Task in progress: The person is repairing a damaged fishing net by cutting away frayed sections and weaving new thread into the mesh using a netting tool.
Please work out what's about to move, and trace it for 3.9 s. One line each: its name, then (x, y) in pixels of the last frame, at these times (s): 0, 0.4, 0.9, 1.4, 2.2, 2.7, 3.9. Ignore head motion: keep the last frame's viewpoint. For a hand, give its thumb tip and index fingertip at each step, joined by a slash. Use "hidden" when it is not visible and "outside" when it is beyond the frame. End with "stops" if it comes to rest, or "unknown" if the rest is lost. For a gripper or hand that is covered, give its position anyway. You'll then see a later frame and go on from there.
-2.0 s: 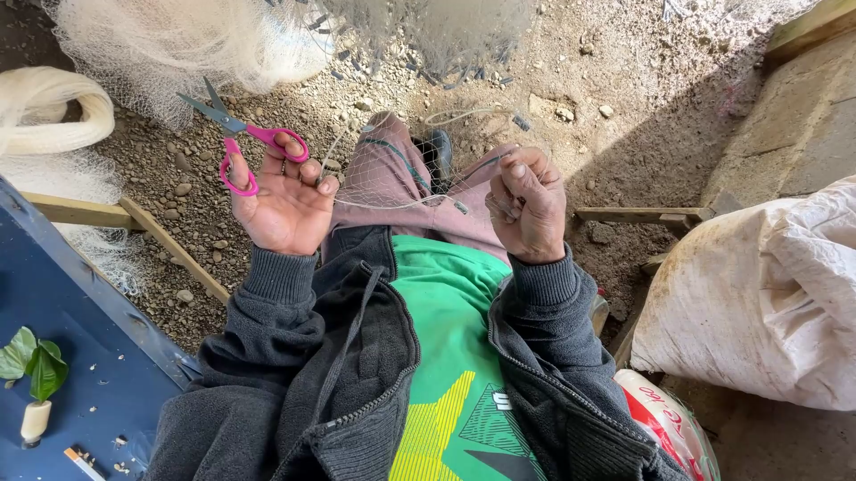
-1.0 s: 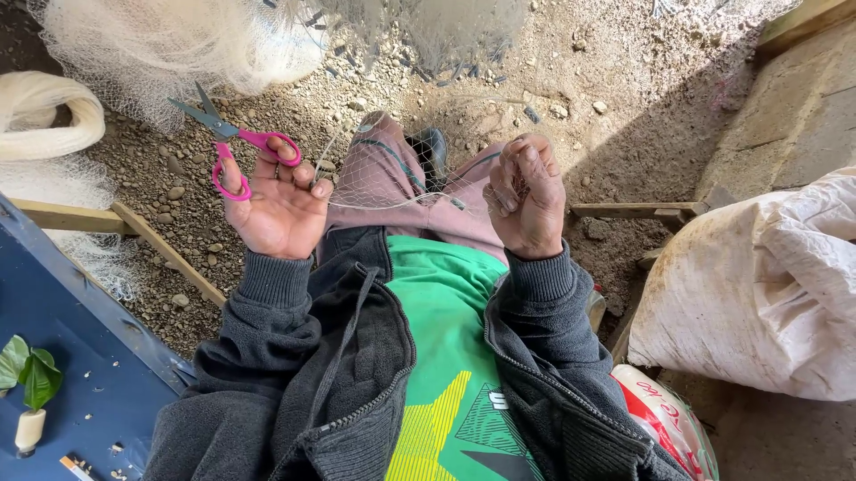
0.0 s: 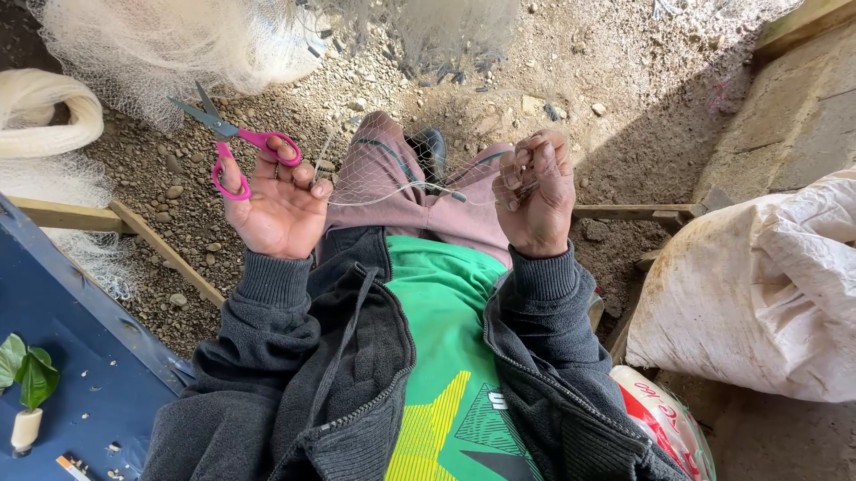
pink-handled scissors: (229, 132) (229, 133) (252, 118) (394, 206) (504, 215) (502, 214) (491, 218)
fine fishing net with weighted line: (428, 158) (428, 158) (439, 155) (505, 142) (540, 156) (532, 152) (529, 157)
left hand: (226, 161)/(274, 140) (227, 161)/(275, 139) (255, 142)/(298, 129) (415, 225)/(414, 201) (478, 243)/(483, 221) (476, 238)/(477, 222) (464, 237)/(469, 225)
right hand: (548, 145)/(536, 144) (547, 146)/(535, 146) (552, 154)/(540, 151) (580, 167)/(570, 163) (606, 190)/(593, 186) (603, 195)/(589, 191) (600, 195)/(587, 193)

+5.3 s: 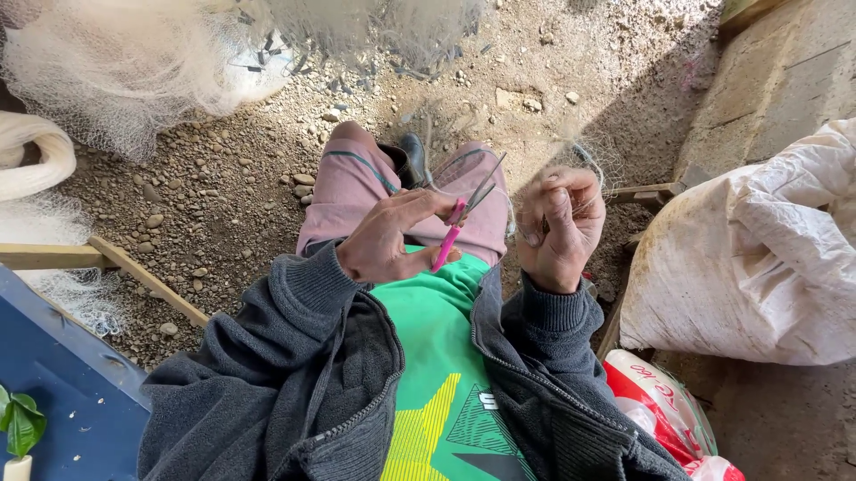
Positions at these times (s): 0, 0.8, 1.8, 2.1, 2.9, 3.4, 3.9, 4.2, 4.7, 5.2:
pink-handled scissors: (461, 216) (395, 141) (283, 148) (305, 153) (295, 162) (304, 162) (318, 158) (345, 155) (389, 186) (382, 117)
fine fishing net with weighted line: (502, 160) (460, 163) (438, 169) (438, 172) (431, 169) (436, 172) (435, 171) (441, 171) (453, 164) (467, 163)
left hand: (459, 257)/(467, 215) (411, 185)/(441, 165) (304, 197)/(342, 169) (321, 202)/(357, 175) (311, 214)/(349, 186) (321, 212)/(358, 184) (336, 206)/(370, 181) (361, 198)/(386, 175) (413, 229)/(409, 193) (407, 177)/(422, 142)
right hand: (563, 186)/(555, 183) (515, 181)/(505, 179) (537, 166)/(526, 162) (533, 167)/(523, 167) (500, 184)/(494, 181) (516, 173)/(508, 168) (509, 169)/(503, 165) (499, 174)/(495, 168) (510, 176)/(507, 171) (500, 181)/(497, 178)

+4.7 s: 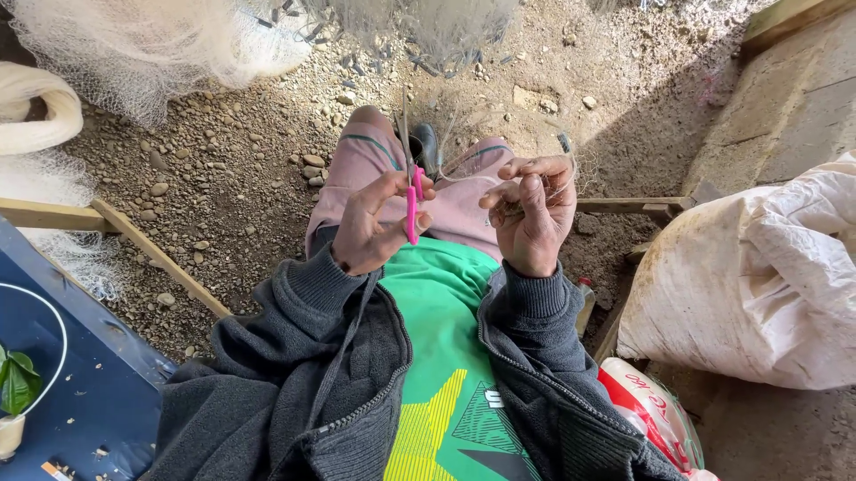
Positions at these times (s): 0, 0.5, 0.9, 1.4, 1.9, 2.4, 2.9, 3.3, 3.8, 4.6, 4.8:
pink-handled scissors: (412, 176) (419, 106) (423, 100) (434, 98) (449, 143) (448, 150) (454, 130) (447, 131) (448, 133) (441, 156) (440, 193)
fine fishing net with weighted line: (479, 160) (496, 160) (499, 162) (504, 164) (495, 162) (487, 164) (490, 164) (487, 165) (482, 160) (478, 158) (475, 157)
left hand: (433, 222)/(431, 186) (440, 170)/(455, 135) (439, 160)/(466, 131) (446, 167)/(474, 138) (471, 203)/(459, 161) (479, 201)/(465, 158) (487, 181)/(474, 141) (479, 178)/(468, 138) (479, 182)/(471, 142) (472, 200)/(466, 157) (453, 234)/(457, 185)
right hand: (535, 177)/(532, 172) (525, 182)/(522, 178) (523, 181)/(519, 177) (522, 182)/(514, 175) (523, 179)/(517, 175) (508, 182)/(499, 181) (495, 187)/(492, 187) (502, 182)/(496, 181) (495, 197)/(491, 191) (503, 194)/(492, 195) (507, 196)/(497, 196)

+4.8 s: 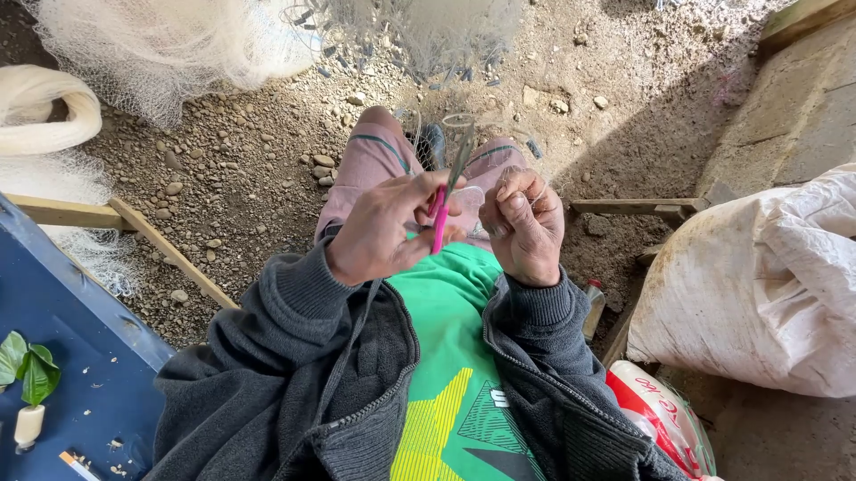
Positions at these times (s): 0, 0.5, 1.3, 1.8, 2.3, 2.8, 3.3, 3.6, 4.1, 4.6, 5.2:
pink-handled scissors: (447, 191) (442, 201) (438, 196) (436, 197) (383, 178) (375, 139) (311, 142) (308, 143) (309, 145) (307, 154) (311, 155)
fine fishing net with weighted line: (481, 155) (477, 154) (476, 155) (475, 155) (470, 163) (472, 168) (464, 165) (462, 163) (458, 156) (448, 154) (437, 152)
left hand: (459, 232)/(463, 183) (425, 212)/(434, 171) (425, 194)/(433, 166) (421, 191)/(430, 174) (413, 223)/(414, 177) (374, 160)/(409, 133) (306, 174)/(343, 138) (304, 179)/(340, 140) (304, 183)/(343, 144) (303, 187)/(339, 150) (310, 185)/(346, 151)
right hand: (514, 194)/(504, 195) (509, 200)/(496, 199) (507, 198)/(496, 204) (510, 199)/(496, 202) (526, 186)/(512, 189) (530, 185)/(520, 185) (553, 173)/(540, 171) (549, 171)/(535, 168) (552, 152)/(538, 134) (486, 175)/(500, 133) (467, 197)/(483, 133)

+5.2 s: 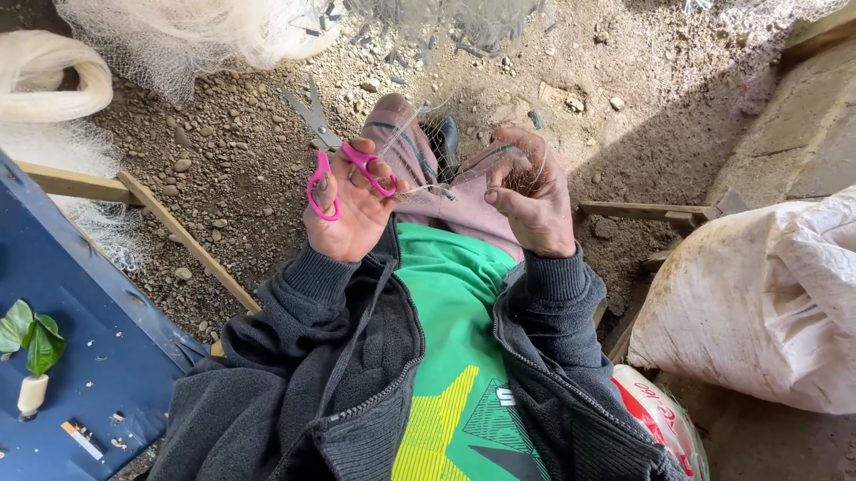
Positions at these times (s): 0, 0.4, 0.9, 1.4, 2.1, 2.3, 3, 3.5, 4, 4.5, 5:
pink-handled scissors: (329, 143) (339, 143) (351, 147) (351, 148) (355, 145) stops
left hand: (326, 174)/(364, 141) (333, 176)/(370, 144) (343, 180)/(381, 150) (344, 181)/(382, 151) (349, 179)/(385, 149) (349, 179)/(386, 149) (350, 177)/(387, 148) (347, 176)/(384, 148) (355, 176)/(392, 148) stops
right hand: (484, 195)/(506, 131) (505, 198)/(519, 140) (511, 185)/(520, 151) (510, 187)/(516, 161) (516, 188)/(508, 160) (516, 184)/(510, 161) (534, 170)/(529, 166) (539, 165)/(536, 161) (544, 164)/(538, 159) stops

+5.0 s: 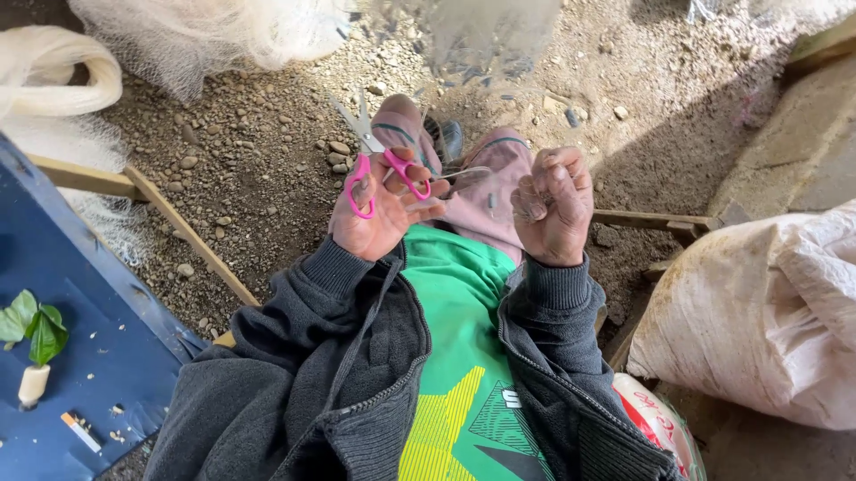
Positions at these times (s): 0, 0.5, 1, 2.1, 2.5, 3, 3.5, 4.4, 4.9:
pink-handled scissors: (373, 147) (345, 171) (272, 177) (53, 276) (65, 298) stops
fine fishing net with weighted line: (481, 154) (482, 139) (499, 130) (528, 140) (530, 139) (523, 132) (521, 135) (482, 152) (483, 148)
left hand: (370, 179)/(406, 152) (377, 192)/(366, 166) (291, 194)/(278, 183) (71, 276)/(45, 273) (94, 287)/(58, 290) (101, 284)/(53, 294) (182, 160)/(176, 151) (372, 144)/(398, 142) (380, 152)/(403, 143)
right hand: (558, 169)/(552, 163) (563, 157)/(559, 151) (586, 147)/(582, 145) (624, 136)/(619, 135) (636, 135)/(628, 129) (621, 132)/(615, 130) (606, 144)/(602, 141) (577, 169)/(571, 167) (579, 159)/(572, 158)

